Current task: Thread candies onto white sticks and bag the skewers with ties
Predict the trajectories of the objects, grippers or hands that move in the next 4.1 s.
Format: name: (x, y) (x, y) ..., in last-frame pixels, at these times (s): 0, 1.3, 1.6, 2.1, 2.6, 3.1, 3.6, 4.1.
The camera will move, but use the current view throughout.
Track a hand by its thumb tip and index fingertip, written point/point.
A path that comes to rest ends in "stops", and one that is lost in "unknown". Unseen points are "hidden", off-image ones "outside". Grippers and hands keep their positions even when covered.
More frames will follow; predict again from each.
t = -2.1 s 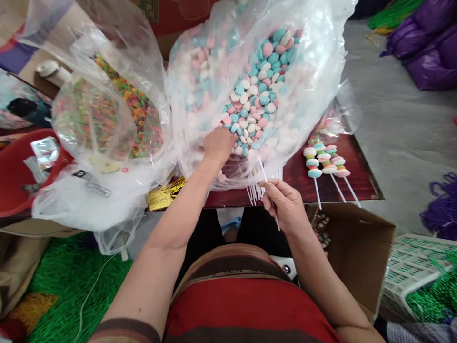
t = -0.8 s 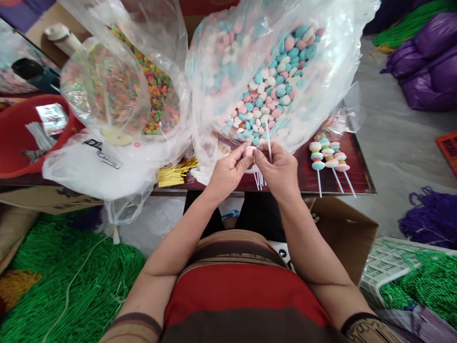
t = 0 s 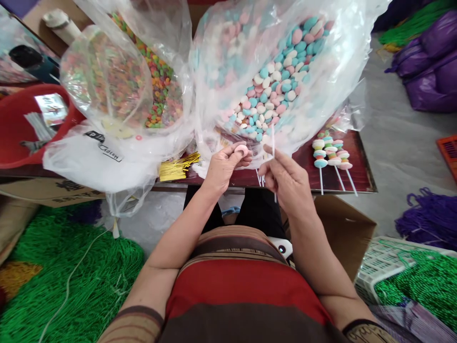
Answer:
white stick: (273, 157) (258, 172) (249, 161) (258, 159) (256, 159) (251, 161) (245, 162) (257, 152)
pink marshmallow candy: (241, 151) (258, 160) (246, 149) (255, 147) (253, 149) (248, 152) (242, 153) (253, 145)
left hand: (247, 146)/(246, 144) (252, 163)/(263, 155) (240, 155)/(249, 137) unknown
right hand: (269, 158)/(260, 146) (252, 165)/(253, 177) (247, 164)/(244, 169) (253, 163)/(250, 165) (252, 165)/(249, 167) (247, 166)/(245, 169) (241, 167)/(241, 170) (256, 159)/(255, 160)

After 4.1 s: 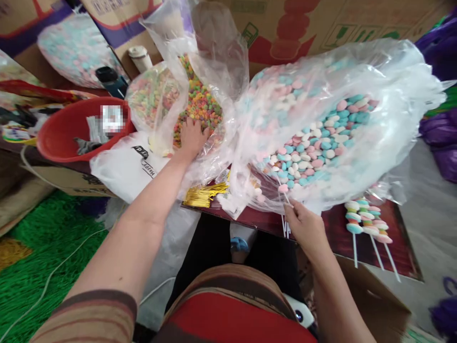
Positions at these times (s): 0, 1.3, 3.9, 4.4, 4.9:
handful of colorful gummy rings: hidden hidden (196, 124) (193, 94) (287, 138)
left hand: (208, 123)/(200, 122) (184, 125)/(178, 121) unknown
right hand: (285, 204)/(282, 204) (202, 136)/(205, 139) (194, 118)/(194, 121) (184, 98)/(186, 87) (288, 135)/(286, 122)

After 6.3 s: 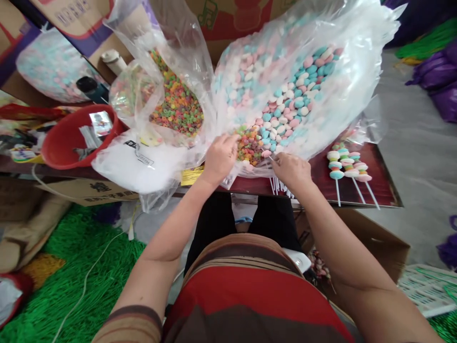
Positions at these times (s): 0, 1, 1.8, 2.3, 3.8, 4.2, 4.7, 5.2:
white stick: (271, 159) (284, 163) (288, 166) (280, 169) (271, 174) (288, 166) (284, 149) (280, 133)
pink marshmallow candy: (266, 153) (282, 155) (287, 158) (278, 162) (269, 167) (287, 159) (286, 142) (284, 125)
green gummy ring: hidden hidden hidden (259, 142) (268, 161) (285, 154) (284, 136) (283, 120)
left hand: (233, 144)/(241, 138) (251, 145)/(253, 145) (258, 146)/(260, 149) (261, 142)/(259, 142) (272, 159)/(267, 155) (269, 137)/(272, 134) (262, 134)/(264, 133) (263, 140)/(261, 142)
right hand: (273, 162)/(274, 162) (282, 163)/(279, 168) (287, 166)/(280, 170) (281, 172)/(272, 172) (271, 174)/(263, 176) (284, 164)/(277, 170) (280, 130)/(276, 132) (273, 133)/(270, 135)

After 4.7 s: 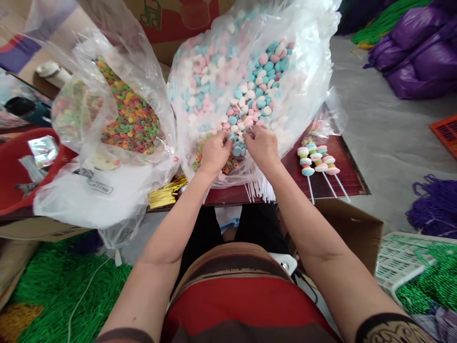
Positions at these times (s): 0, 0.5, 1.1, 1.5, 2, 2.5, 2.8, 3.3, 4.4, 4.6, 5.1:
white stick: (252, 155) (246, 139) (241, 154) (238, 157) (239, 184) (241, 187) (240, 186) (237, 182) (262, 178) (257, 181) (234, 187)
pink marshmallow candy: (252, 148) (248, 131) (238, 147) (235, 149) (237, 178) (238, 180) (237, 179) (234, 176) (261, 172) (255, 175) (231, 182)
green gummy ring: (249, 143) (245, 125) (235, 143) (233, 144) (233, 173) (235, 175) (234, 175) (231, 171) (259, 167) (254, 169) (228, 177)
white and blue marshmallow candy: hidden (234, 138) (228, 155) (224, 161) (222, 157) (222, 159) (225, 162) (228, 165) (257, 159) (252, 163) (224, 171)
left hand: (229, 140)/(232, 139) (229, 148)/(228, 151) (231, 153)/(228, 152) (228, 157)/(225, 158) (222, 153)/(218, 154) (225, 158)/(221, 156) (227, 163)/(225, 159) (215, 162)/(221, 162) (219, 159)/(221, 164) (213, 159)/(215, 160) (215, 155)/(211, 157)
right hand: (247, 134)/(244, 136) (238, 140)/(236, 141) (229, 154)/(231, 160) (231, 157)/(230, 160) (238, 188)/(231, 188) (241, 189)/(234, 192) (240, 189)/(233, 194) (232, 183)/(227, 188) (257, 175)/(252, 180) (253, 179)/(249, 184) (233, 190)/(224, 192)

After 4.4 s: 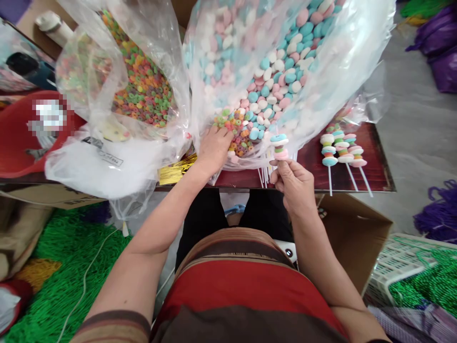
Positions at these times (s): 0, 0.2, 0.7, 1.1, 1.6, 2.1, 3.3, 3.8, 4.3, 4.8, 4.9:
white stick: (281, 162) (276, 164) (249, 170) (252, 170) (255, 170) (290, 161) (284, 140) (275, 144) (277, 145) (263, 179) (263, 178)
pink marshmallow candy: (281, 154) (274, 157) (246, 164) (249, 164) (252, 165) (292, 154) (284, 133) (277, 135) (278, 137) (260, 172) (261, 171)
green gummy ring: (280, 149) (274, 152) (243, 158) (246, 158) (250, 160) (293, 148) (285, 125) (278, 127) (278, 130) (257, 166) (258, 165)
white and blue marshmallow candy: (279, 140) (272, 144) (240, 152) (243, 151) (247, 154) (297, 140) (285, 115) (279, 118) (279, 121) (254, 160) (255, 159)
orange gummy ring: hidden hidden (231, 135) (238, 143) (244, 146) (298, 132) (285, 106) (280, 107) (279, 112) (250, 153) (250, 152)
blue marshmallow candy: hidden hidden hidden hidden hidden hidden (259, 138) (257, 145) (250, 147) (244, 141) (245, 142)
left hand: (232, 140)/(234, 144) (227, 139)/(228, 140) (231, 133)/(227, 135) (238, 136)/(231, 139) (246, 145)/(242, 145) (256, 130)/(256, 130) (256, 141)/(259, 137) (254, 144)/(255, 142) (253, 143)/(251, 144) (246, 134)/(240, 139) (247, 135)/(240, 140)
right hand: (278, 157)/(269, 164) (273, 161)/(264, 168) (248, 172)/(237, 174) (250, 173)/(241, 174) (250, 171)/(243, 174) (286, 156)/(278, 163) (271, 138)/(268, 144) (259, 148)/(263, 143) (271, 147)/(261, 148) (261, 181)/(249, 182) (261, 180)/(250, 181)

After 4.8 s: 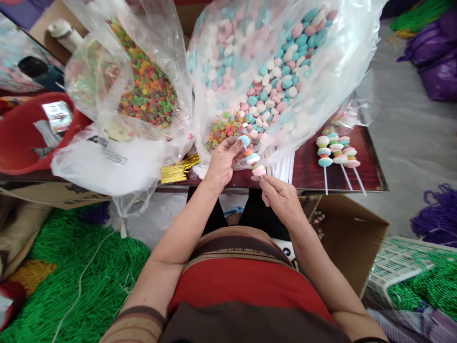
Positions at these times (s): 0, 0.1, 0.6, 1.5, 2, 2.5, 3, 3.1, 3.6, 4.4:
white stick: (261, 177) (262, 177) (262, 176) (253, 173) (355, 167) (342, 167) stops
pink marshmallow candy: (258, 171) (259, 170) (260, 169) (252, 168) (352, 159) (340, 158) stops
white and blue marshmallow candy: (253, 159) (254, 158) (255, 157) (247, 157) (350, 148) (338, 147) stops
blue marshmallow candy: (244, 141) (244, 142) (244, 143) (243, 144) (347, 135) (336, 136) stops
white stick: hidden hidden hidden hidden hidden hidden hidden (293, 171) (287, 163) (279, 99)
left hand: (246, 135)/(240, 140) (246, 136)/(240, 140) (249, 140)/(242, 142) (245, 133)/(244, 136) (245, 134)/(242, 128) (242, 145)/(245, 140) (237, 148)/(243, 143) (235, 145)/(241, 139) (255, 130)/(255, 137) (246, 126)/(242, 126)
right hand: (259, 179)/(249, 181) (260, 178)/(249, 180) (260, 176)/(250, 178) (250, 171)/(243, 176) (348, 166)/(334, 165) (293, 162)/(291, 159) (286, 157)/(286, 161) (287, 158)/(290, 162) (277, 173)/(279, 170) (266, 114)/(266, 119)

